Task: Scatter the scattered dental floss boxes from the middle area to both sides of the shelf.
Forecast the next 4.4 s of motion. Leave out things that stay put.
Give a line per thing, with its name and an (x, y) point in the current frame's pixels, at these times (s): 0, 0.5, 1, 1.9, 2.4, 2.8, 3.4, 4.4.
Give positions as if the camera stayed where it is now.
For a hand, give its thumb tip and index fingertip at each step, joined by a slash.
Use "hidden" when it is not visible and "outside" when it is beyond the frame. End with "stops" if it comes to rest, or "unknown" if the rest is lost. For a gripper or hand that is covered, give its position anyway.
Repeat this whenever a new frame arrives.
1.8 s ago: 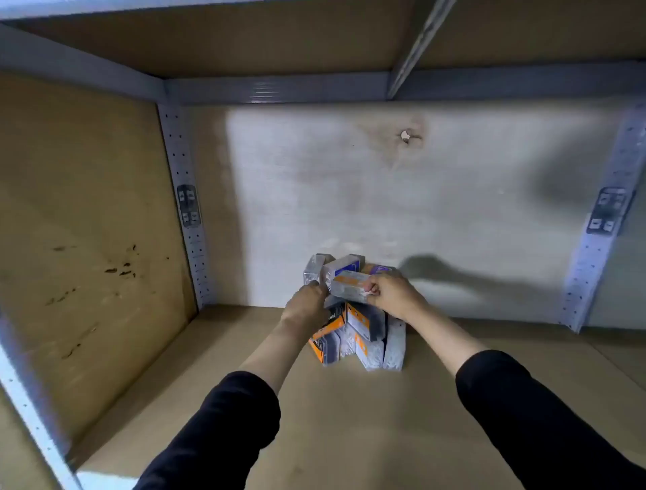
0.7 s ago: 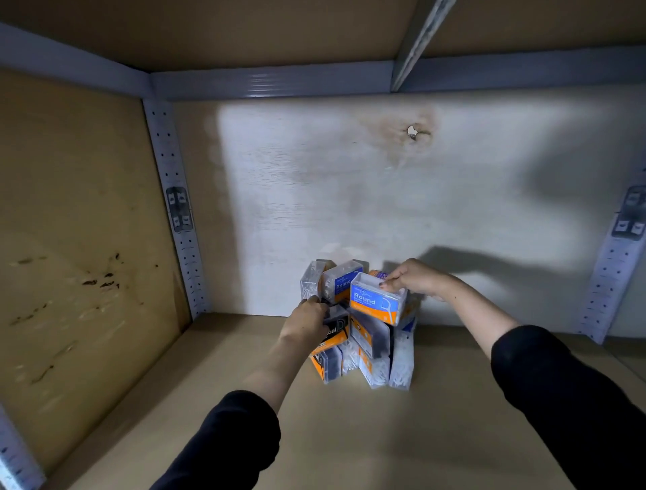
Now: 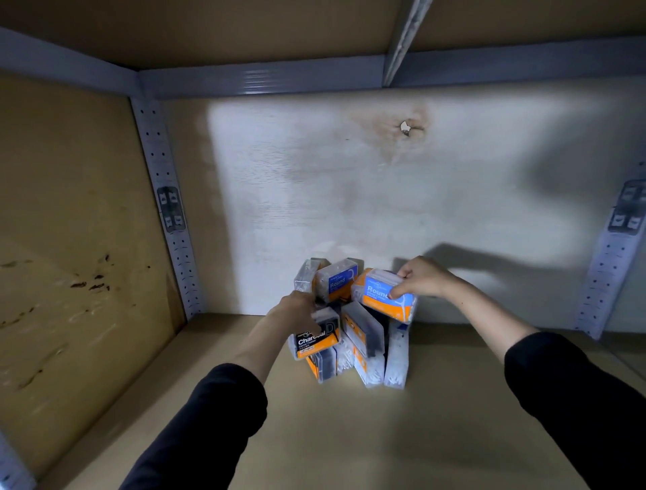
blue Round floss box: (389, 296) (552, 365) (599, 408) stops
black Charcoal floss box: (315, 335) (231, 365) (216, 389) stops
blue Round floss box: (337, 279) (337, 279) (337, 279) (337, 279) (337, 279) (338, 281) (343, 281) (272, 306)
black Charcoal floss box: (362, 328) (362, 328) (362, 328) (362, 328) (362, 328) (362, 328) (370, 331) (307, 378)
left hand: (317, 326)/(310, 305) (232, 361)/(230, 331) (210, 388)/(214, 360) (217, 376)/(221, 354) (289, 315)/(292, 301) (318, 277)/(320, 268) (343, 276)/(328, 265) (273, 303)/(260, 284)
right hand: (389, 298)/(402, 288) (554, 375)/(565, 364) (609, 419)/(614, 409) (609, 413)/(623, 400) (438, 336)/(438, 328) (361, 309)/(380, 306) (362, 316)/(378, 308) (295, 358)/(310, 356)

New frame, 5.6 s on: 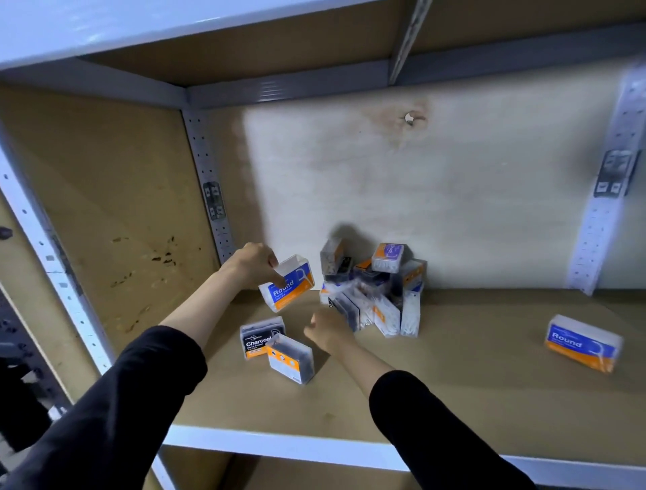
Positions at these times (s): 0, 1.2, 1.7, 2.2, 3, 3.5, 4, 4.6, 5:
blue Round floss box: (287, 284) (490, 307) (576, 360) (578, 364) (586, 359) stops
left hand: (286, 283)/(275, 266) (482, 303)/(479, 283) (567, 350)/(568, 325) (569, 356)/(569, 329) (404, 313)/(404, 304) (351, 308)/(353, 302) (341, 293)/(350, 287) (340, 308)/(349, 295) (344, 321)/(344, 301)
right hand: (311, 326)/(313, 337) (479, 372)/(496, 352) (489, 374)/(498, 352) (492, 380)/(500, 357) (444, 346)/(447, 355) (426, 336)/(424, 344) (406, 277)/(405, 281) (386, 272)/(387, 250) (404, 283)/(397, 270)

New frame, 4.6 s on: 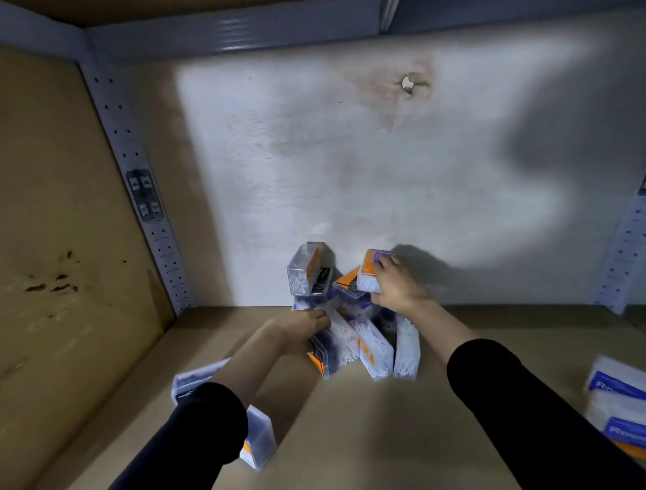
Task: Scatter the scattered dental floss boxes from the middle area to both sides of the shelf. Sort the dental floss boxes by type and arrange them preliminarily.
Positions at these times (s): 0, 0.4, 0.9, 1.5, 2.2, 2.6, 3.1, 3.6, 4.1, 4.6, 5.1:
black Charcoal floss box: (322, 354) (320, 363) (322, 362) (320, 363) (315, 384) (263, 471) outside outside (165, 481) stops
purple Smooth floss box: (373, 270) (382, 287) (386, 286) (383, 289) (403, 315) (403, 356) (388, 371) (403, 373) (426, 371) (465, 401) (453, 401)
left hand: (314, 340)/(326, 321) (319, 359)/(319, 328) (318, 362)/(320, 331) (318, 364)/(325, 331) (322, 378)/(315, 340) (277, 467)/(273, 407) outside/(187, 429) outside/(197, 431) (258, 421)/(270, 409) (354, 420)/(343, 400) (368, 425)/(347, 389)
right hand: (374, 291)/(375, 261) (398, 311)/(389, 290) (383, 278)/(391, 285) (375, 288)/(383, 292) (388, 317)/(410, 302) (384, 365)/(386, 330) (369, 371)/(387, 351) (378, 380)/(399, 345) (406, 376)/(423, 343) (450, 411)/(463, 388) (444, 408)/(451, 374)

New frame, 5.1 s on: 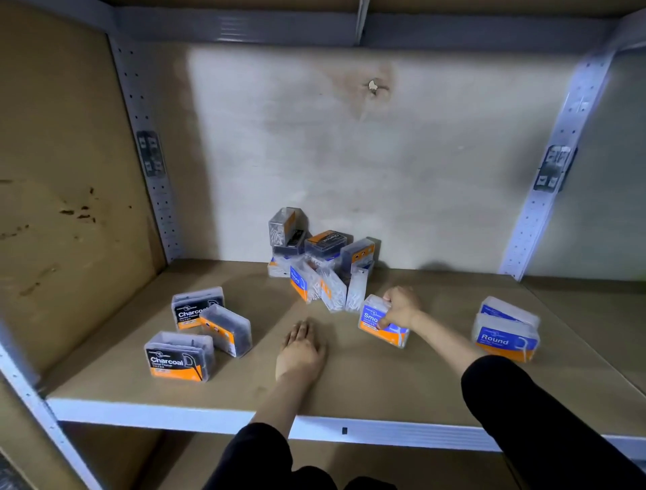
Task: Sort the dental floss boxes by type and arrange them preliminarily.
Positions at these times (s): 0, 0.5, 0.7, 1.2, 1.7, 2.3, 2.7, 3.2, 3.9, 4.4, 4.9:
blue Round floss box: (304, 281) (304, 281) (304, 281) (304, 281) (310, 289) (305, 292) (286, 294) (286, 296) (286, 294) (286, 294) (282, 281)
purple Smooth floss box: (332, 290) (332, 290) (332, 290) (332, 290) (333, 293) (334, 298) (329, 295) (329, 291) (326, 289) (327, 285) (330, 267)
left hand: (322, 336)/(309, 316) (322, 337)/(309, 316) (322, 337)/(309, 317) (313, 317)/(307, 313) (301, 272)/(320, 260) (300, 280)/(317, 269) (285, 286)/(295, 269) (286, 286)/(296, 269) (287, 289)/(292, 269) (286, 291)/(292, 271) (283, 281)/(286, 257)
right hand: (377, 325)/(386, 305) (374, 334)/(381, 316) (370, 332)/(382, 322) (367, 288)/(369, 288) (332, 275)/(340, 272) (318, 267)/(332, 264) (325, 267)/(336, 264) (337, 275)/(322, 266) (326, 285)/(323, 269) (330, 285)/(322, 265) (334, 269)/(331, 252)

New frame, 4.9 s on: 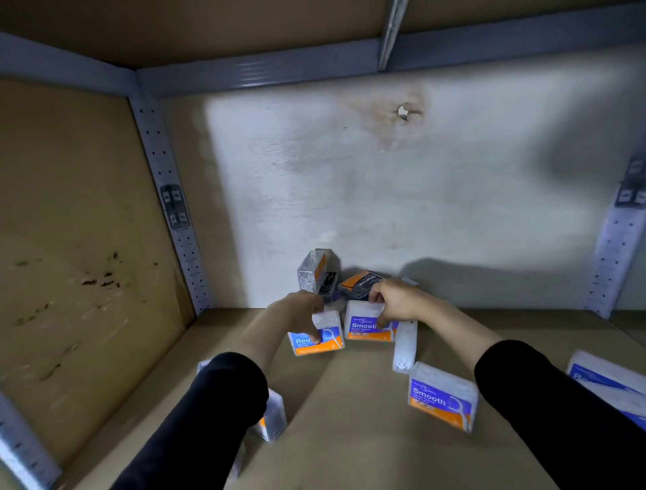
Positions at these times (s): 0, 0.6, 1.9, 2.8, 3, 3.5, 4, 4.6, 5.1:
blue Round floss box: (316, 334) (327, 372) (446, 356) (544, 371) (547, 376) (542, 378) (546, 367) stops
purple Smooth floss box: (370, 322) (433, 410) (446, 435) stops
left hand: (317, 340)/(318, 309) (333, 373)/(331, 332) (452, 358)/(443, 318) (537, 369)/(526, 341) (541, 374)/(528, 346) (532, 366)/(526, 338) (473, 358)/(463, 336) (394, 364)/(391, 347) (391, 344)/(388, 329)
right hand: (375, 324)/(369, 301) (433, 408)/(425, 370) (528, 453)/(534, 423) (545, 463)/(534, 434) (561, 474)/(533, 418) (526, 453)/(528, 415) (546, 412)/(565, 440) (494, 388)/(488, 388) (465, 353)/(459, 354)

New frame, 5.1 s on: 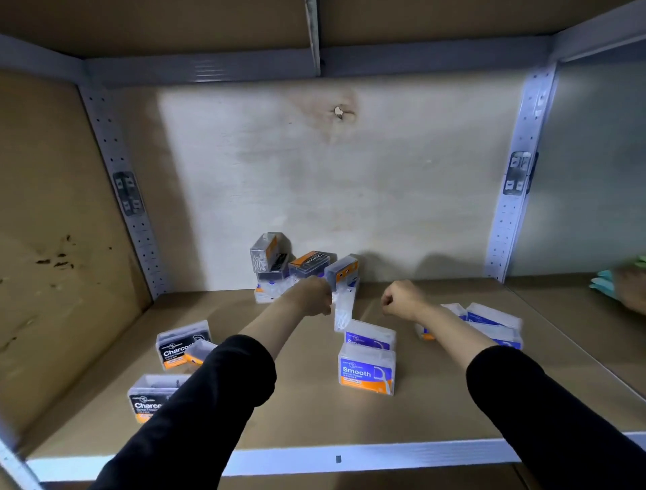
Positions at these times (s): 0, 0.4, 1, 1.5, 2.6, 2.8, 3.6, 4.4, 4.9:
purple Smooth floss box: (343, 309) (343, 309) (345, 312) (325, 317) (320, 317) (318, 318) (309, 318) (262, 304) (230, 302)
black Charcoal floss box: (342, 272) (342, 272) (335, 274) (335, 281) (341, 286) (342, 285) (347, 280) (336, 281) (294, 322)
left hand: (329, 304)/(328, 294) (330, 293)/(330, 287) (352, 298)/(334, 289) (331, 313)/(316, 308) (305, 298)/(296, 298) (307, 295)/(297, 298) (317, 300)/(301, 298) (273, 296)/(258, 287) (246, 292)/(224, 284)
right hand: (386, 307)/(383, 309) (359, 276)/(358, 279) (330, 263)/(341, 263) (323, 267)/(337, 261) (332, 270)/(343, 265) (332, 269)/(345, 264) (343, 272)/(355, 270) (327, 276)/(340, 269) (287, 319)/(298, 312)

